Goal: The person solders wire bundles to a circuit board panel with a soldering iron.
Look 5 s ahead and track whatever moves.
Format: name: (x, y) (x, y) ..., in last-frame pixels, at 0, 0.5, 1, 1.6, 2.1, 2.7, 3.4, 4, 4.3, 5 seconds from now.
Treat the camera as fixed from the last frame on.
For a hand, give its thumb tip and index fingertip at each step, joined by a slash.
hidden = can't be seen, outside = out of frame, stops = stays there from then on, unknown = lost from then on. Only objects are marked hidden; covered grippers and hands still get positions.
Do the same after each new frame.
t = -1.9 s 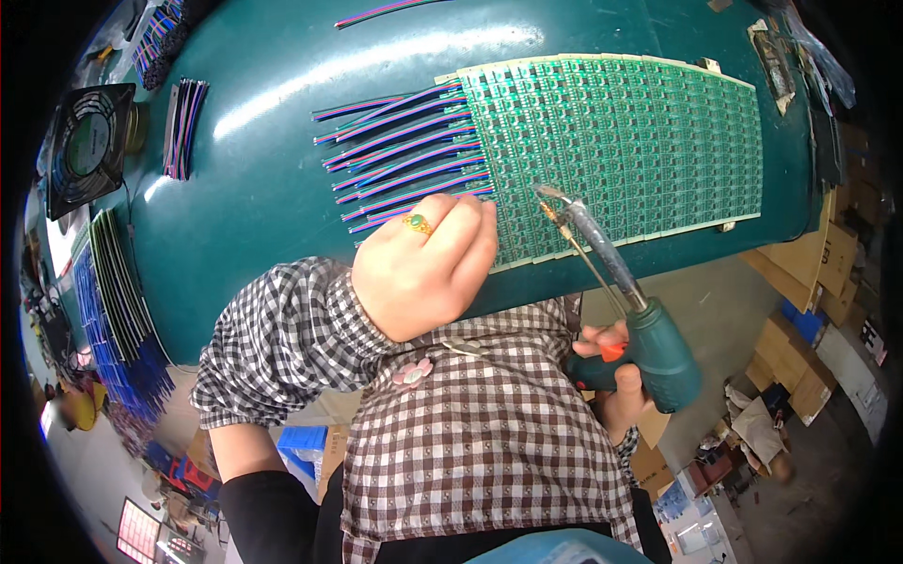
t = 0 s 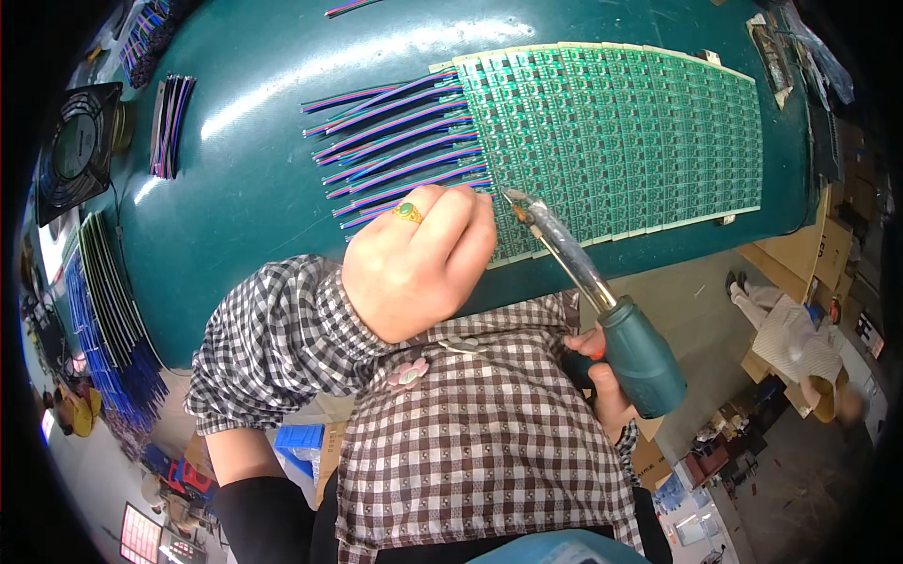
green soldering gun: (621, 316) (617, 314) (611, 312) (617, 316) (613, 315) (611, 315) (616, 320) (611, 318) (620, 320) (674, 290)
right hand: (591, 369)/(597, 319) (567, 373)/(598, 322) (561, 371)/(594, 322) (568, 372)/(602, 319) (568, 373)/(593, 324) (559, 374)/(596, 322) (565, 378)/(599, 326) (560, 375)/(592, 325) (570, 375)/(594, 328) (654, 349)/(639, 295)

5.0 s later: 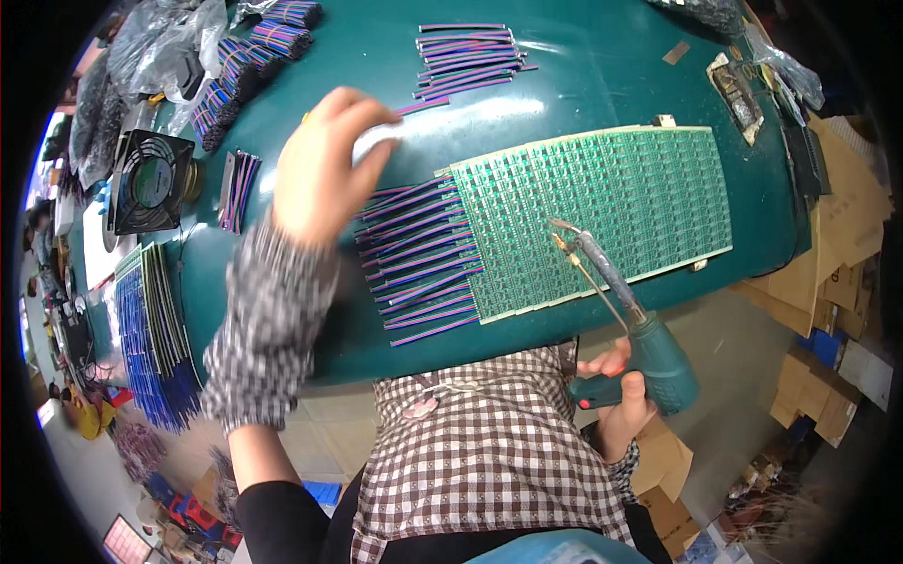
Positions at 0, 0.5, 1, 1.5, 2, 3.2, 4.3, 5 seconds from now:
green soldering gun: (646, 330) (651, 323) (645, 327) (634, 337) (613, 362) (601, 366) stops
multicolored ribbon wire: (409, 109) (416, 138) (417, 132) hidden hidden hidden hidden hidden
multicolored ribbon wire: hidden hidden (425, 118) (394, 143) stops
left hand: (390, 151)/(391, 134) (408, 137)/(399, 128) (404, 126)/(406, 111) (453, 306)/(480, 271) (460, 310)/(478, 274) stops
right hand: (630, 381)/(619, 340) (640, 373)/(621, 332) (634, 378)/(617, 338) (616, 389)/(611, 341) (587, 409)/(587, 372) (553, 417)/(583, 376) stops

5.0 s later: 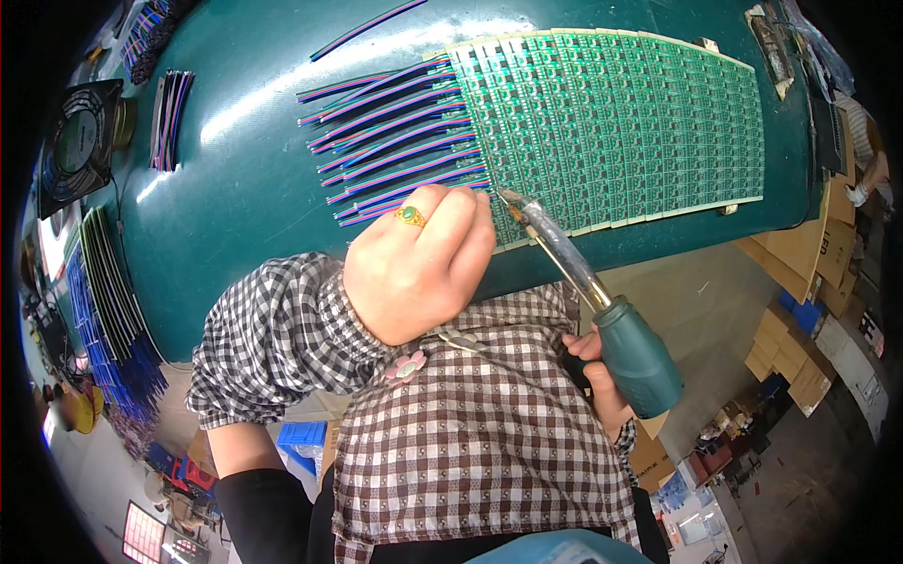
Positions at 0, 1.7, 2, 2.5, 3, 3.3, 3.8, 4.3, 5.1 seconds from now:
green soldering gun: (615, 314) (618, 315) (620, 317) (614, 316) (611, 313) (619, 318) (616, 317) (613, 316) (647, 297)
right hand: (567, 372)/(598, 322) (569, 374)/(598, 326) (569, 371)/(600, 319) (566, 374)/(597, 327) (560, 374)/(593, 325) (568, 375)/(603, 321) (567, 378)/(598, 326) (563, 376)/(597, 325) (625, 361)/(614, 300)

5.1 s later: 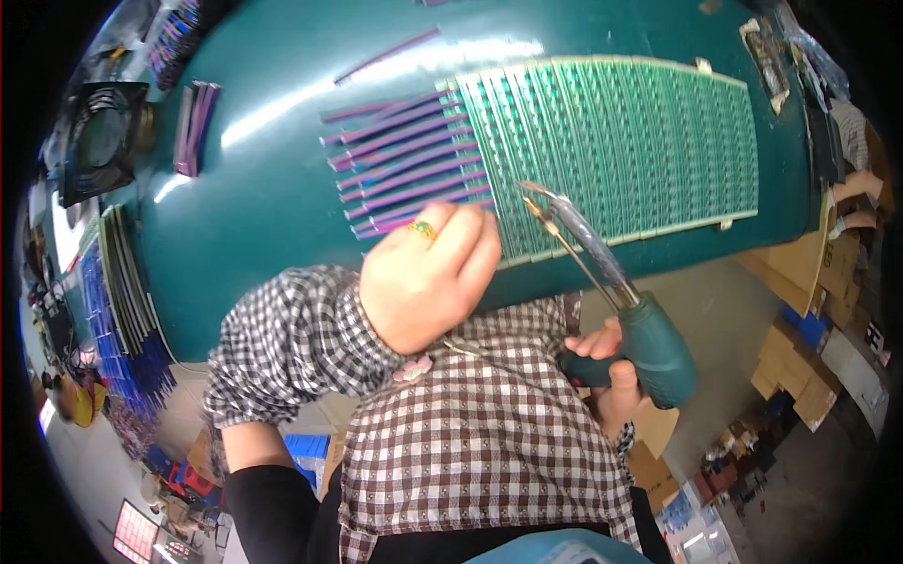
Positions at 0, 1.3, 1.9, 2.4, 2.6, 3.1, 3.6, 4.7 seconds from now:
green soldering gun: (639, 312) (665, 321) (618, 338) (609, 334) (609, 334) (619, 338) stops
right hand: (618, 372)/(609, 315) (648, 375)/(633, 320) (589, 386)/(596, 341) (568, 387)/(596, 345) (565, 388)/(596, 345) (573, 387)/(601, 339) (569, 390)/(602, 344) (582, 389)/(592, 349)

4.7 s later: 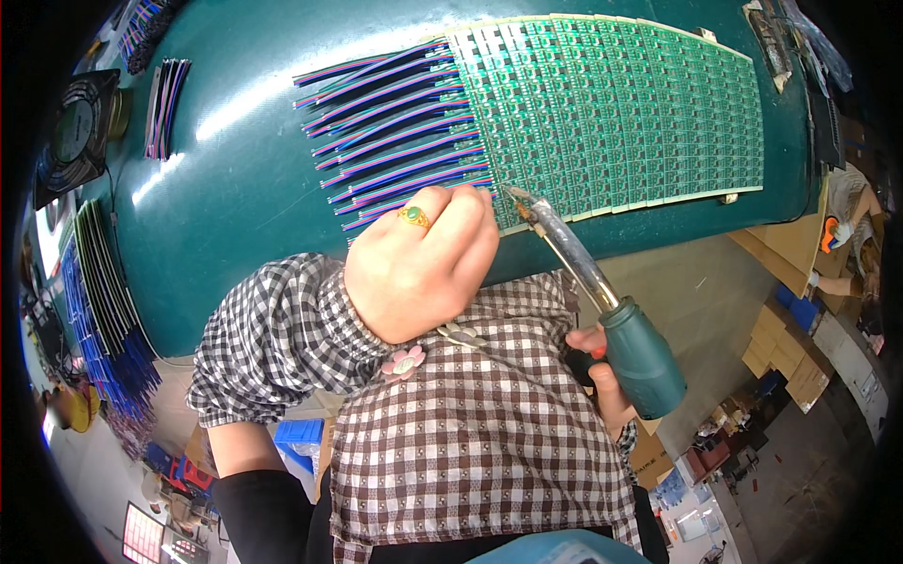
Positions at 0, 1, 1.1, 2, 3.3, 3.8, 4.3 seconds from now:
right hand: (587, 369)/(595, 325) (565, 372)/(600, 323) (564, 371)/(599, 323) (562, 373)/(597, 324) (586, 370)/(597, 322) (590, 368)/(600, 321) (567, 371)/(600, 322)

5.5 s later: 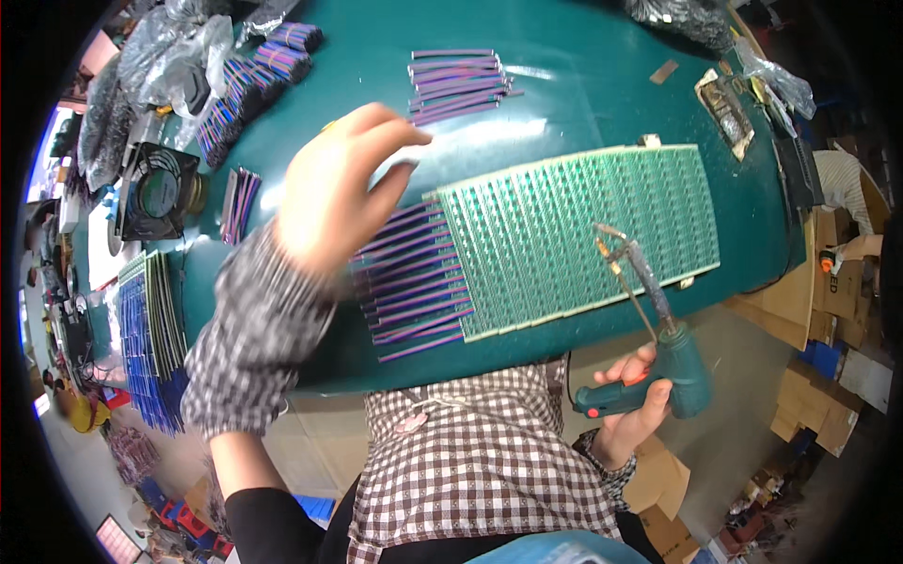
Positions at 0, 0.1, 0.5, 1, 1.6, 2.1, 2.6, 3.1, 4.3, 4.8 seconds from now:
green soldering gun: (673, 338) (667, 339) (670, 330) (663, 344) (657, 356) (652, 355) (638, 366) (631, 372) (592, 394) (595, 395)
multicolored ribbon wire: (456, 114) (451, 112) (431, 113) (434, 155) (434, 156) hidden hidden hidden hidden hidden
left hand: (403, 174)/(420, 147) (428, 128)/(435, 111) (416, 123)/(412, 118) (426, 154)/(419, 144) (422, 149)/(418, 135) (427, 264)/(440, 248) (449, 332)/(473, 312) (455, 348)/(475, 310) stops
right hand: (669, 386)/(643, 346) (664, 387)/(637, 347) (670, 374)/(639, 338) (660, 389)/(632, 350) (651, 405)/(625, 363) (640, 404)/(627, 362) (625, 414)/(611, 374) (616, 422)/(605, 381) (546, 444)/(579, 403) (547, 445)/(578, 404)

